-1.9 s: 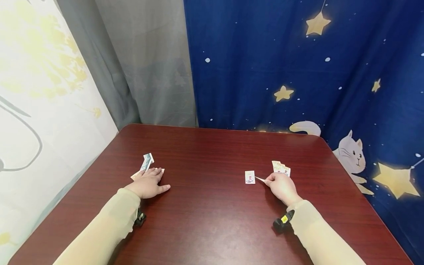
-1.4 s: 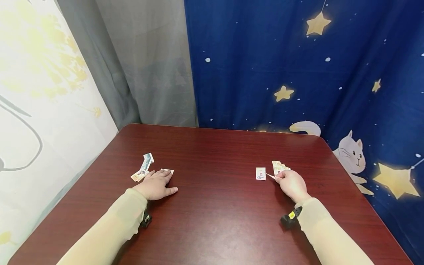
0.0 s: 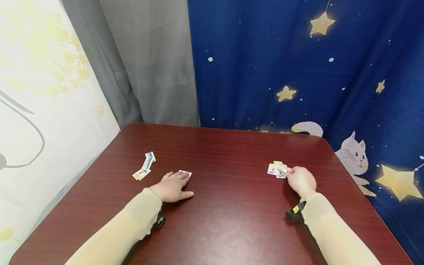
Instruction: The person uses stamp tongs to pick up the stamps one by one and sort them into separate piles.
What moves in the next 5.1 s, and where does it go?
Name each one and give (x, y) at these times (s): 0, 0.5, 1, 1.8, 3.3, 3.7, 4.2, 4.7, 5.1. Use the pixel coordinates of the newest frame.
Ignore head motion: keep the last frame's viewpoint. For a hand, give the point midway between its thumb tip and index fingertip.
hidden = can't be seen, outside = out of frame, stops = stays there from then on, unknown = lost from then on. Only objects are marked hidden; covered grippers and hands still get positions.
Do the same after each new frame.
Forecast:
metal stamp tongs: (283, 172) (283, 172) (286, 172) (262, 175) (236, 182) (233, 182) (231, 183) (236, 183) (239, 183)
yellow portrait stamp: (187, 174) (187, 174) (187, 174) (197, 176) (220, 179) (220, 179) (220, 180) (222, 180) (225, 179)
blue-green landscape stamp: hidden hidden hidden hidden (214, 176) (214, 176) (208, 175) (202, 175) (190, 172)
right hand: (286, 176) (287, 176) (289, 177) (264, 178) (238, 186) (233, 186) (232, 186) (237, 186) (240, 187)

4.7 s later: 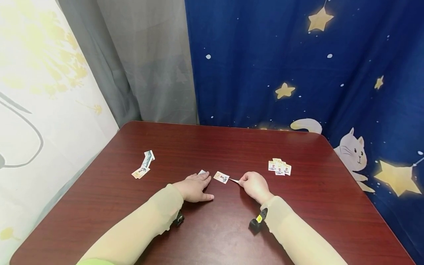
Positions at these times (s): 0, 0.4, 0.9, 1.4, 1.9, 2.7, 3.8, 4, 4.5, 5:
blue-green landscape stamp: (201, 173) (189, 170) (183, 169) (182, 173) stops
left hand: (208, 187) (196, 183) (191, 181) (209, 190) (222, 194) unknown

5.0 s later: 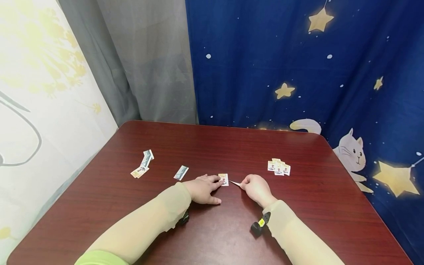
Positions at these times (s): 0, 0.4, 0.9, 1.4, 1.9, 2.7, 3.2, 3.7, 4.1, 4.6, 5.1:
metal stamp tongs: (237, 184) (236, 184) (236, 181) (236, 180) (235, 181) (235, 182) (235, 181) (237, 182) (246, 180) (267, 176) (288, 176)
yellow portrait stamp: (223, 180) (223, 180) (223, 180) (223, 180) (223, 179) (223, 179) (223, 179) (225, 181) (234, 179) (256, 174) (273, 171)
right hand: (238, 187) (237, 187) (238, 184) (238, 184) (236, 183) (235, 184) (236, 184) (239, 185) (248, 184) (270, 181) (287, 179)

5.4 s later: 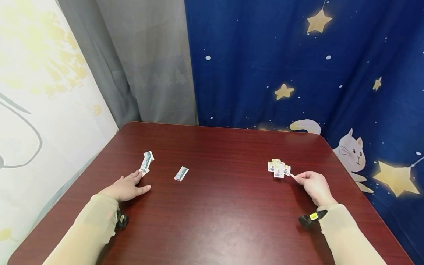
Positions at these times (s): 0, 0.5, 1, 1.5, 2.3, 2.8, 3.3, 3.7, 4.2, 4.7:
metal stamp tongs: (293, 176) (297, 177) (298, 180) (302, 178) (267, 174) (252, 176) (243, 178) (236, 183) stops
yellow portrait stamp: (279, 171) (286, 172) stops
blue-green landscape stamp: (181, 174) (181, 174) (181, 174) (181, 174) (181, 174) (194, 173) (208, 173) (216, 176) (220, 177) (221, 176)
orange portrait stamp: (144, 171) (146, 171) (148, 172) (150, 172) (170, 173) (186, 173) (201, 175) (209, 177) (213, 178) hidden
blue-green landscape stamp: (146, 162) (148, 163) (150, 163) (151, 163) (158, 165) stops
right hand: (293, 180) (300, 182) (302, 186) (304, 184) (270, 179) (255, 180) (246, 182) (238, 187) (236, 186) (235, 184)

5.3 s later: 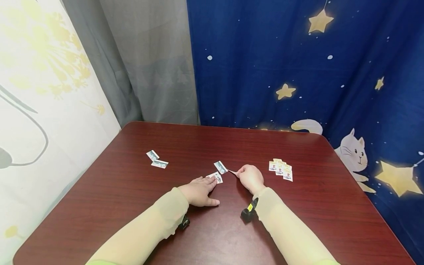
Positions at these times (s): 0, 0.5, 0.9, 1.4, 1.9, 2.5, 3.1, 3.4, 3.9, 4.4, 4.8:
metal stamp tongs: (233, 172) (236, 175) (233, 184) (233, 185) (237, 185) (241, 187) stops
orange portrait stamp: hidden hidden hidden (215, 177) (211, 176) (198, 173) stops
right hand: (234, 175) (237, 179) (236, 187) (235, 188) (239, 188) (243, 190) stops

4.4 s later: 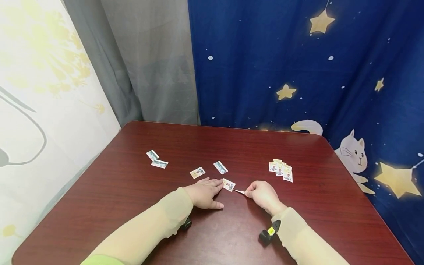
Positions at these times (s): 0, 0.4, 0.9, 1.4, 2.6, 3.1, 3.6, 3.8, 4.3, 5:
metal stamp tongs: (240, 191) (242, 189) (242, 186) (241, 186) (241, 190) (239, 188) (239, 188) (242, 188) (248, 188) (266, 186)
yellow portrait stamp: (228, 185) (228, 185) (228, 185) (228, 185) (227, 185) (227, 185) (228, 185) (230, 186) (237, 186) (255, 183)
right hand: (243, 195) (244, 193) (244, 189) (243, 190) (243, 193) (241, 191) (241, 191) (244, 191) (251, 192) (269, 190)

